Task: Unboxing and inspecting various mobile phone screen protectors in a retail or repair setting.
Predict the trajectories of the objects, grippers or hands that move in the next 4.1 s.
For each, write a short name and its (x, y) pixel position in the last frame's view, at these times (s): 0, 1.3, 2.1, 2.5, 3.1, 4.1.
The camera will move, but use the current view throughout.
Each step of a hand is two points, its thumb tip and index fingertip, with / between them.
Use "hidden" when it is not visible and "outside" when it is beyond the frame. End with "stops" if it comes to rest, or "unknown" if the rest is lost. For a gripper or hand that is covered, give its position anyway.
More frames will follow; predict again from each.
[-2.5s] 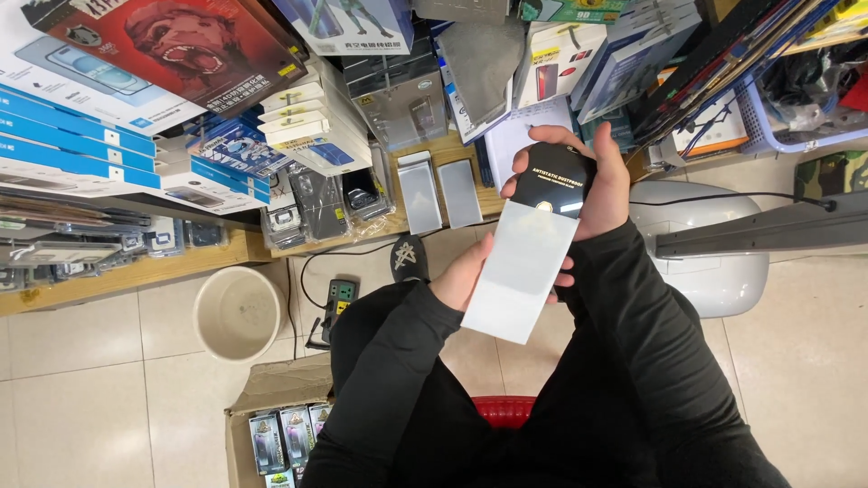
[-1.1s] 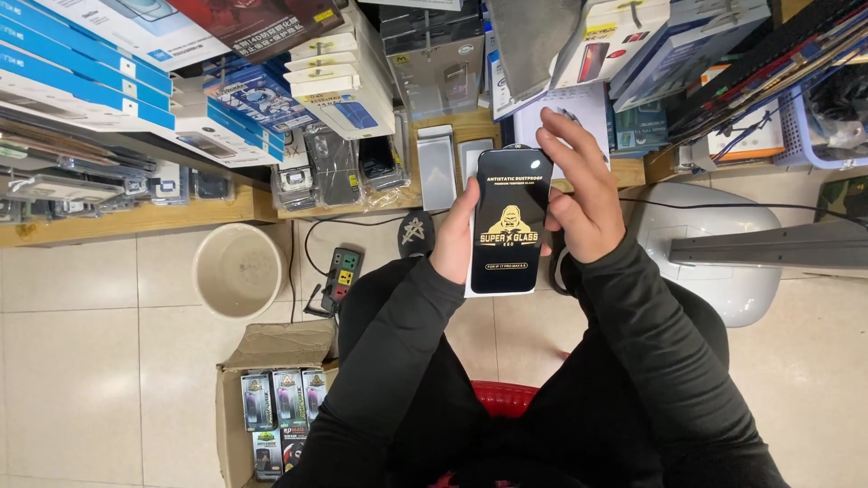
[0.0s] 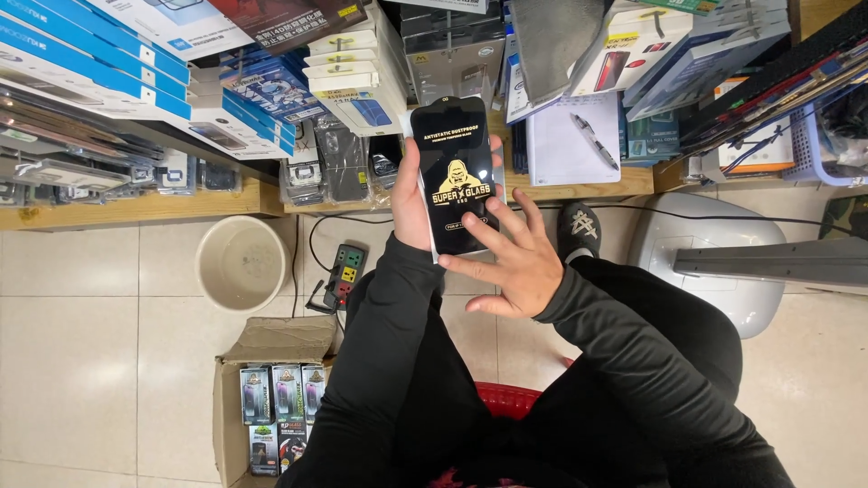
black Super X Glass screen protector: (456, 176) (499, 205) (467, 184) (504, 205) (492, 200) (515, 220)
white translucent protector sleeve: (437, 190) (469, 191) (447, 201) (477, 191) (464, 187) (494, 209)
left hand: (411, 139)/(481, 133) (452, 159)/(506, 152) (418, 142)/(495, 143) (472, 169)/(523, 165) (460, 158)/(510, 155) (490, 172)/(523, 165)
right hand: (466, 312)/(439, 265) (500, 254)/(480, 198) (472, 296)/(445, 251) (541, 221)/(526, 159) (520, 238)/(513, 169) (537, 232)/(519, 166)

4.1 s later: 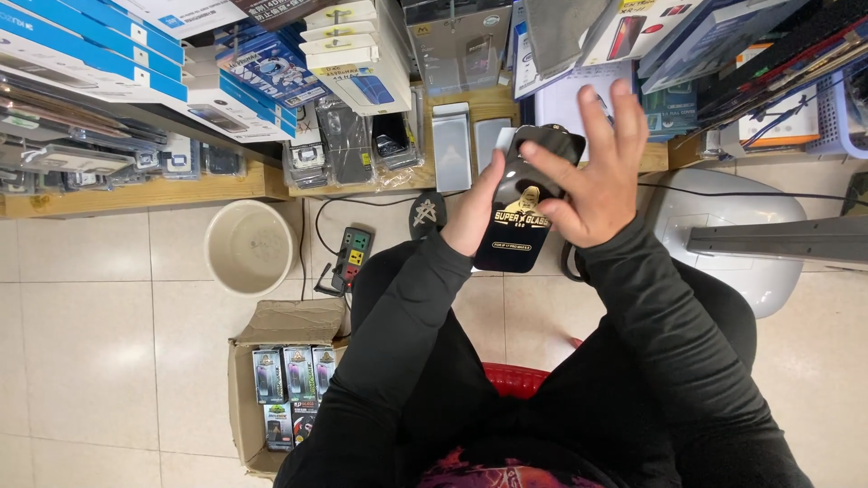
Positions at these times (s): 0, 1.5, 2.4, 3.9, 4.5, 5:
black Super X Glass screen protector: (523, 201) (522, 201) (527, 200) (424, 134) (434, 138) (441, 137)
white translucent protector sleeve: (502, 190) (504, 190) (510, 191) (446, 163) stops
left hand: (497, 151)/(532, 143) (501, 156)/(520, 141) (510, 157)/(544, 143) (366, 112)/(420, 74) (375, 115)/(397, 77) (380, 115)/(396, 79)
right hand: (546, 213)/(527, 144) (523, 227)/(511, 150) (531, 212)/(531, 135) (529, 228)/(485, 200) (506, 241)/(497, 179) (495, 256)/(482, 192)

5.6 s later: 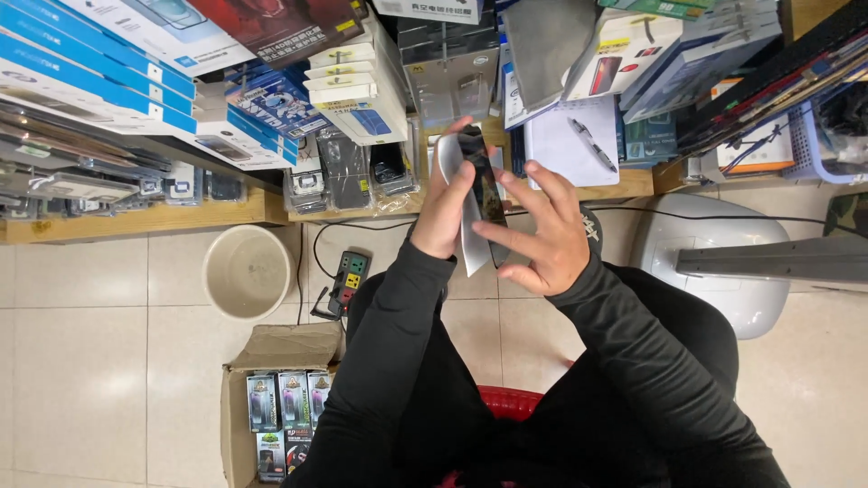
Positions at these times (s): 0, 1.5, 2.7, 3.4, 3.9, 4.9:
black Super X Glass screen protector: (484, 194) (578, 209) (629, 157) (618, 158) (558, 173) (575, 207)
white translucent protector sleeve: (464, 210) (495, 204) (514, 184) (527, 191) (528, 205) (549, 276)
left hand: (462, 160)/(463, 122) (503, 177)/(501, 197) (497, 192)/(504, 187) (500, 195)/(515, 198) (532, 203)/(490, 219) (540, 202)/(610, 243)
right hand: (503, 281)/(475, 229) (661, 160)/(540, 167) (726, 136)/(685, 93) (689, 133)/(685, 101) (606, 157)/(612, 113) (627, 141)/(576, 150)

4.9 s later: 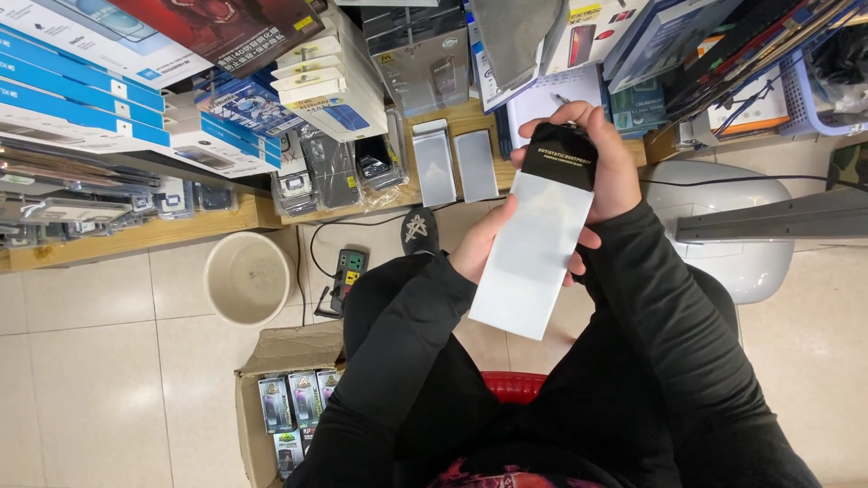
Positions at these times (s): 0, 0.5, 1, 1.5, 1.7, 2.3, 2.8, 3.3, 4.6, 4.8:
white translucent protector sleeve: (530, 256) (509, 239) (457, 177) (479, 189) (509, 212) (499, 218) (464, 199) (452, 165) (430, 145) (434, 146)
left hand: (515, 180)/(589, 216) (491, 175)/(547, 179) (433, 135)/(445, 140) (458, 148)/(459, 153) (497, 169)/(488, 176) (486, 166)/(479, 190) (452, 140)/(461, 145) (466, 151)/(438, 137) (455, 177)/(425, 168) (457, 181)/(427, 164)
right hand: (598, 109)/(550, 123) (551, 147)/(505, 161) (467, 242)/(473, 250) (462, 232)/(463, 229) (502, 172)/(501, 179) (514, 159)/(512, 178) (476, 178)/(478, 188) (470, 199)/(479, 230) (468, 291)/(468, 268) (465, 296)/(467, 272)

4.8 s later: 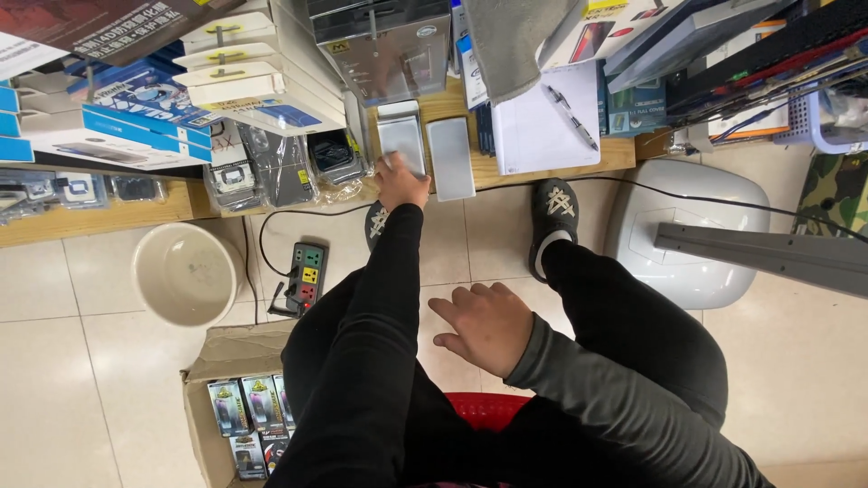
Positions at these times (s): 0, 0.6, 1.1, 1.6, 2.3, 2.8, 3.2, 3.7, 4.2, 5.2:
white translucent protector sleeve: (401, 152) (392, 183) stops
black Super X Glass screen protector: hidden hidden hidden hidden hidden hidden (466, 211) (440, 195) (459, 204) (600, 250)
white translucent protector sleeve: (450, 159) (451, 159) (461, 188) (544, 271) outside outside outside outside outside outside
left hand: (427, 177)/(393, 156) (460, 187)/(463, 207) (465, 203)/(462, 209) (524, 233)/(521, 254) (382, 205)/(467, 181) (402, 213)/(515, 218) (400, 221)/(523, 238) (373, 218)/(489, 194) (402, 238)/(497, 219) (525, 287)/(619, 293)
right hand: (436, 340)/(438, 308) (454, 343)/(463, 331) (452, 286)/(456, 269) (524, 158)/(519, 145) (452, 277)/(441, 294) (456, 307)/(467, 321) (467, 303)/(465, 299) (452, 293)/(446, 289) (513, 237)/(503, 218) (744, 172)/(623, 134)

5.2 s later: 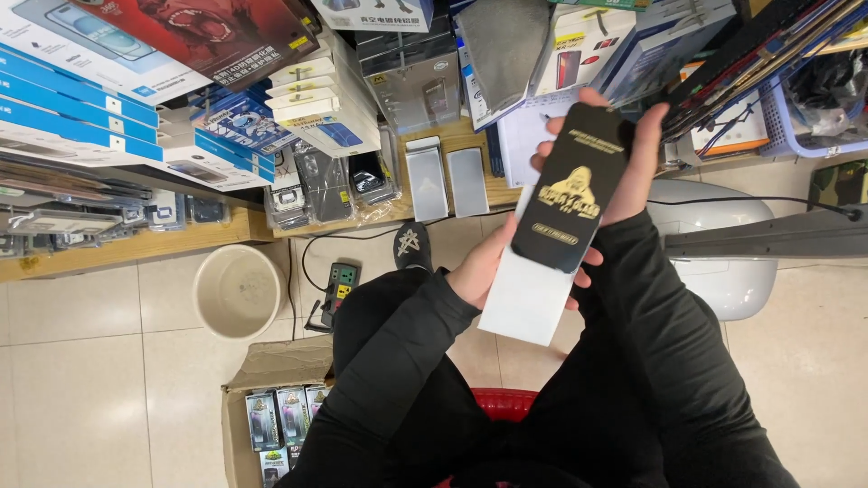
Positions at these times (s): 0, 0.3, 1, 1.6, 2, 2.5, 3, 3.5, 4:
black Super X Glass screen protector: (572, 188) (521, 233) (494, 220) (487, 219) (443, 198) (439, 198) (488, 221) (446, 200) (491, 224)
white translucent protector sleeve: (532, 278) (515, 254) (475, 232) (468, 232) (430, 211) (426, 210) (467, 227) (429, 209) (471, 227)
left hand: (515, 215)/(593, 226) (483, 194)/(556, 209) (456, 192)/(515, 179) (449, 188)/(493, 173) (402, 168)/(467, 156) (391, 166)/(461, 158) (454, 185)/(515, 185) (402, 168)/(480, 172) (462, 186)/(517, 195)
right hand: (663, 112)/(578, 98) (571, 146)/(505, 152) (526, 228)/(524, 135) (497, 258)/(480, 180) (465, 303)/(439, 246) (458, 310)/(428, 259) (532, 224)/(526, 145) (449, 305)/(420, 254) (527, 219)/(522, 145)

